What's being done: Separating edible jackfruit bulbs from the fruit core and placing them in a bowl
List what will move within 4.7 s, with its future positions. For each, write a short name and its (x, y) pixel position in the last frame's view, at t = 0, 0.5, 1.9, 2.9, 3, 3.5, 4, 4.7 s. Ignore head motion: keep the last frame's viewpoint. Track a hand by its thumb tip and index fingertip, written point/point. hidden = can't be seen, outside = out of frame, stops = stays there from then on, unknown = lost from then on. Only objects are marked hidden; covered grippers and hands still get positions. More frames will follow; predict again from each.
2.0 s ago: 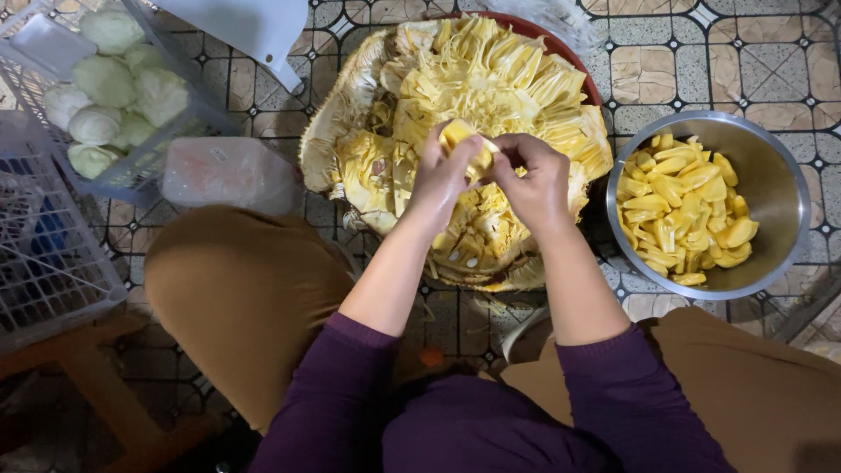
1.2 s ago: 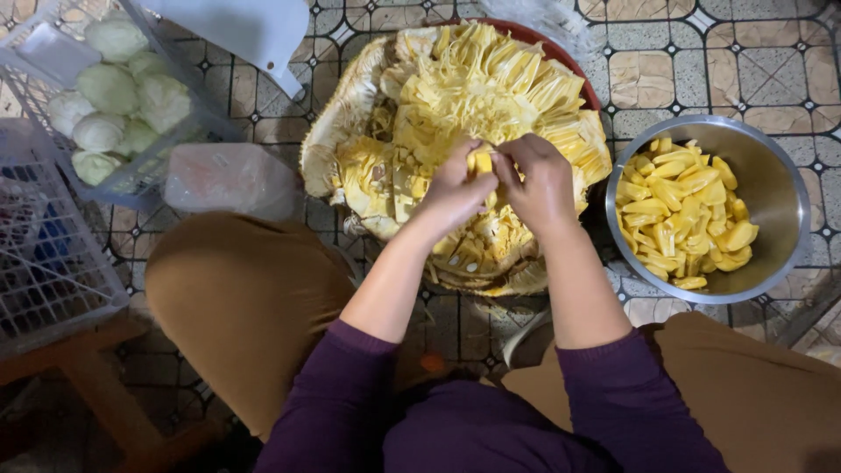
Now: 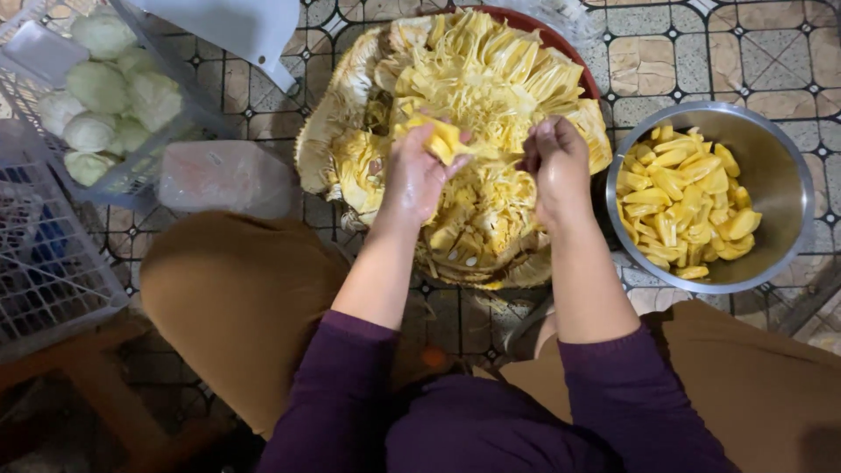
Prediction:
yellow jackfruit bulbs: (439, 138) (450, 146) (467, 146) (494, 171) (492, 172) (467, 161) (465, 150) (476, 161)
yellow jackfruit bulb: hidden hidden (493, 154) (539, 138) (554, 130) hidden hidden hidden
left hand: (432, 125)/(438, 121) (446, 131)/(448, 110) (475, 156)/(475, 147) (523, 180)/(514, 169) (520, 174)/(516, 173) (460, 134)/(468, 130) (476, 145)/(471, 115) (510, 158)/(495, 154)
right hand: (546, 122)/(537, 133) (534, 148)/(534, 123) (482, 165)/(480, 157) (545, 124)/(531, 129) (556, 114)/(539, 121) (578, 134)/(577, 109) (488, 162)/(485, 153) (515, 151)/(512, 155)

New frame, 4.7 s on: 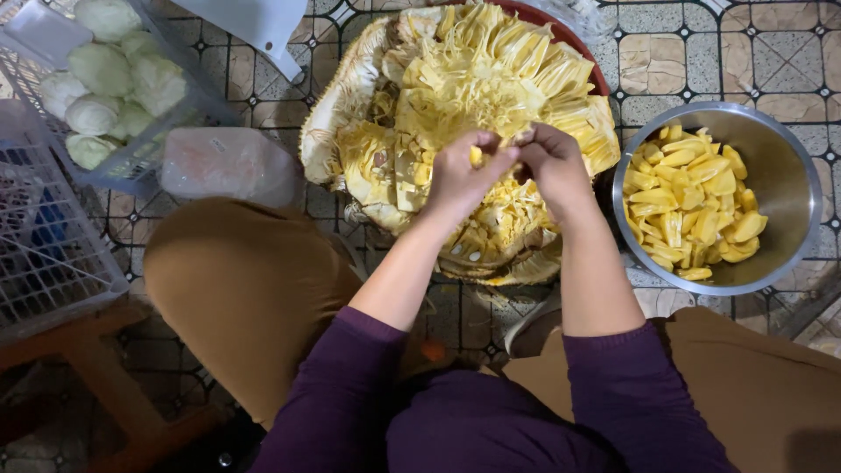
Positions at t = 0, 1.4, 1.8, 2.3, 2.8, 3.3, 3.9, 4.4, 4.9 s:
yellow jackfruit bulbs: (484, 154) (486, 146) (464, 169) (520, 143) (512, 146) (515, 129) (496, 128) (482, 127) (477, 153)
left hand: (519, 152)/(504, 147) (482, 143)/(486, 155) (485, 165)/(480, 160) (516, 172)/(517, 163) (531, 164)/(516, 167) (525, 135)/(519, 140) (481, 132)/(473, 145) (501, 127)/(510, 121) (489, 108)/(505, 101)
right hand: (523, 145)/(521, 149) (503, 161)/(503, 141) (498, 160)/(497, 143) (546, 159)/(535, 134) (527, 145)/(533, 154) (529, 124)/(527, 130) (525, 116)/(517, 128) (530, 141)/(537, 129) (665, 117)/(678, 114)

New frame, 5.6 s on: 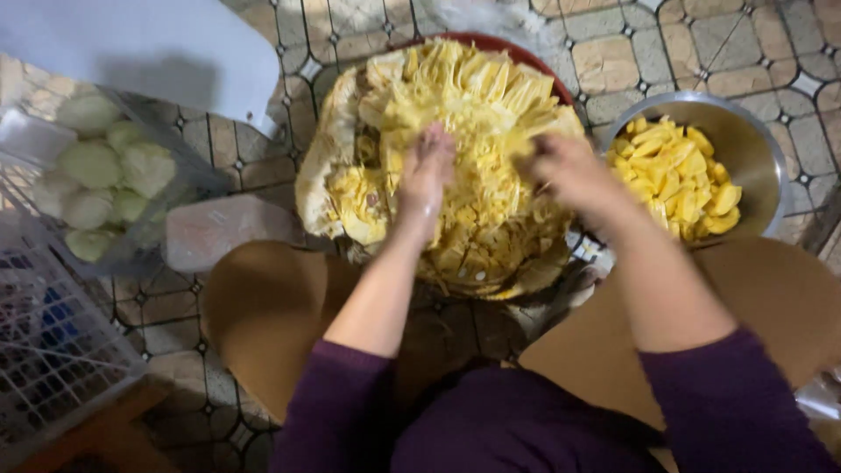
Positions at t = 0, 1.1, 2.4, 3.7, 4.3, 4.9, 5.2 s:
left hand: (439, 140)/(442, 123) (404, 219)/(398, 219) (413, 210)/(401, 207) (418, 215)/(412, 208) (411, 216)/(413, 212) (409, 214)/(401, 200) (404, 220)/(404, 209)
right hand: (511, 160)/(511, 167) (511, 207)/(520, 195) (422, 255)/(411, 239) (420, 248)/(416, 242) (429, 244)/(426, 237) (417, 259)/(425, 243) (420, 257)/(428, 244)

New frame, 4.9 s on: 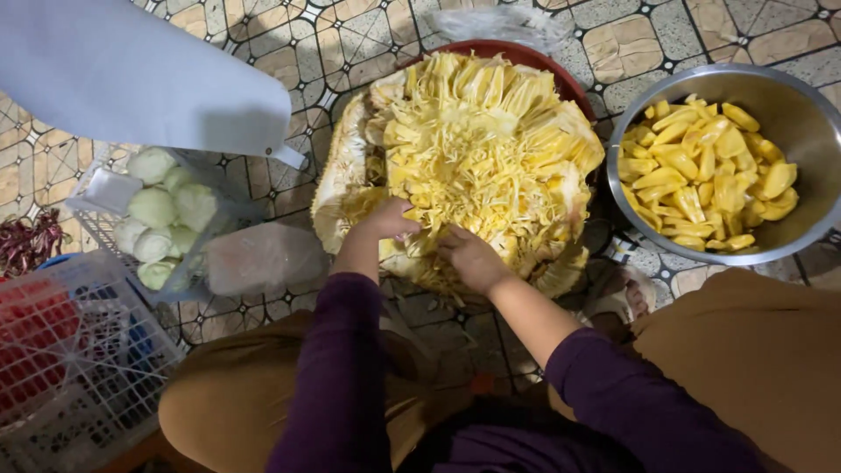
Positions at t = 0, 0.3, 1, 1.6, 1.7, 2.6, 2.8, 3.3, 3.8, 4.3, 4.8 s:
pair of yellow jackfruit bulbs: hidden (419, 220) (413, 242) (398, 273) (403, 251) (418, 184) (433, 166) (429, 140) (437, 146) (430, 157) (432, 153)
left hand: (421, 229)/(415, 215) (418, 234)/(419, 224) (425, 246)/(420, 238) (420, 272)/(405, 271) (408, 255)/(395, 255) (448, 187)/(445, 178) (454, 172)/(450, 161) (443, 133)/(435, 143) (440, 140)/(447, 135) (445, 159)/(447, 138) (446, 154)/(447, 132)
right hand: (433, 273)/(441, 256) (435, 270)/(443, 257) (442, 273)/(444, 259) (441, 275)/(438, 259) (435, 258)/(428, 246) (499, 175)/(487, 120) (474, 161)/(469, 144) (473, 145)/(467, 145) (490, 126)/(483, 132) (532, 101)/(525, 100) (467, 150)/(466, 155)

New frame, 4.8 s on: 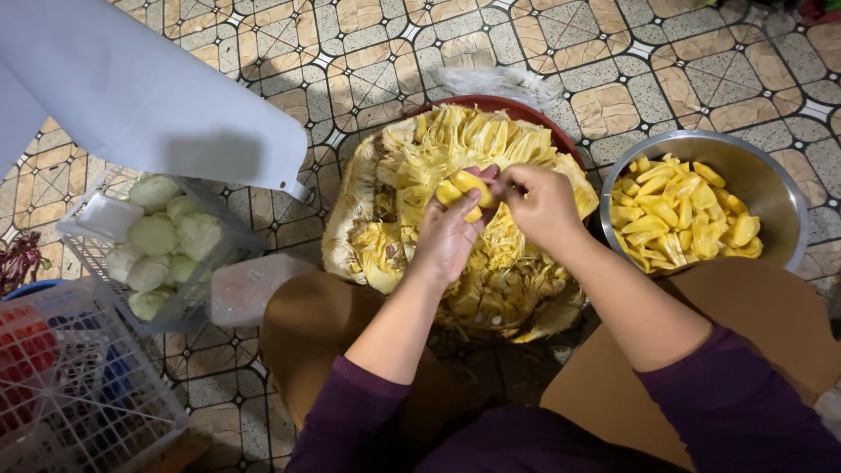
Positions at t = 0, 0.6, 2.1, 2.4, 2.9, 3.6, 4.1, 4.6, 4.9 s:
pair of yellow jackfruit bulbs: (464, 192) (467, 190) (519, 218) (544, 211) hidden hidden hidden hidden hidden
left hand: (481, 193)/(480, 174) (486, 208)/(465, 174) (461, 203)/(467, 200) (456, 187)/(456, 178) (410, 231)/(414, 235) (433, 274)/(424, 277) (403, 229)/(393, 227) (401, 246)/(397, 232) (410, 244)/(409, 238)
right hand: (493, 190)/(493, 195) (506, 173)/(501, 175) (532, 190)/(499, 195) (556, 182)/(527, 186) (527, 263)/(528, 253) (472, 316)/(469, 306) (431, 239)/(429, 232) (430, 234)/(432, 231) (428, 241)/(437, 240)

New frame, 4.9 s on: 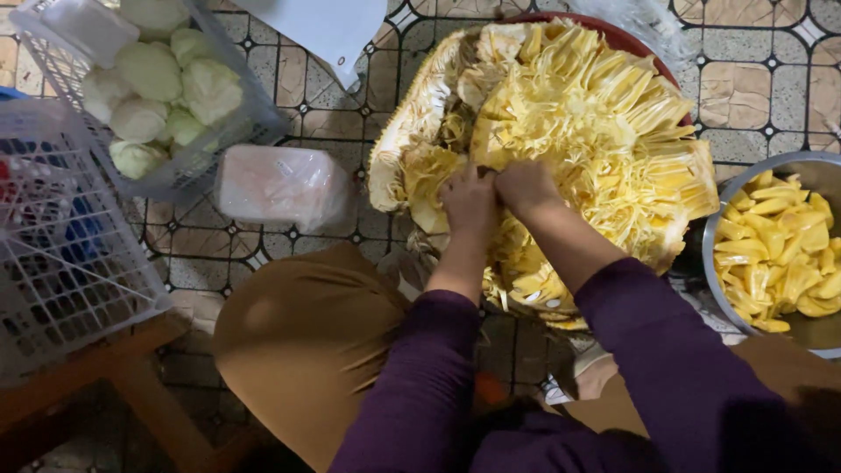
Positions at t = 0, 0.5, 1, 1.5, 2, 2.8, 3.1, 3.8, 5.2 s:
jackfruit bulb with pale fibers: hidden hidden (578, 160) (641, 167) (598, 180) (595, 186) (594, 184) (611, 181) (602, 193)
left hand: (490, 188)/(491, 181) (483, 195)/(478, 183) (495, 178)/(475, 179) (477, 197)/(468, 180) (507, 178)/(479, 175) (473, 176)/(468, 172) (423, 157)/(415, 161) (530, 185)/(495, 187) (473, 201)/(493, 184)
right hand: (504, 188)/(512, 190) (514, 200)/(515, 186) (581, 160)/(586, 155) (654, 152)/(640, 147) (600, 165)/(599, 157) (597, 177)/(596, 166) (596, 172)/(595, 161) (611, 175)/(617, 161) (607, 180)/(602, 165)

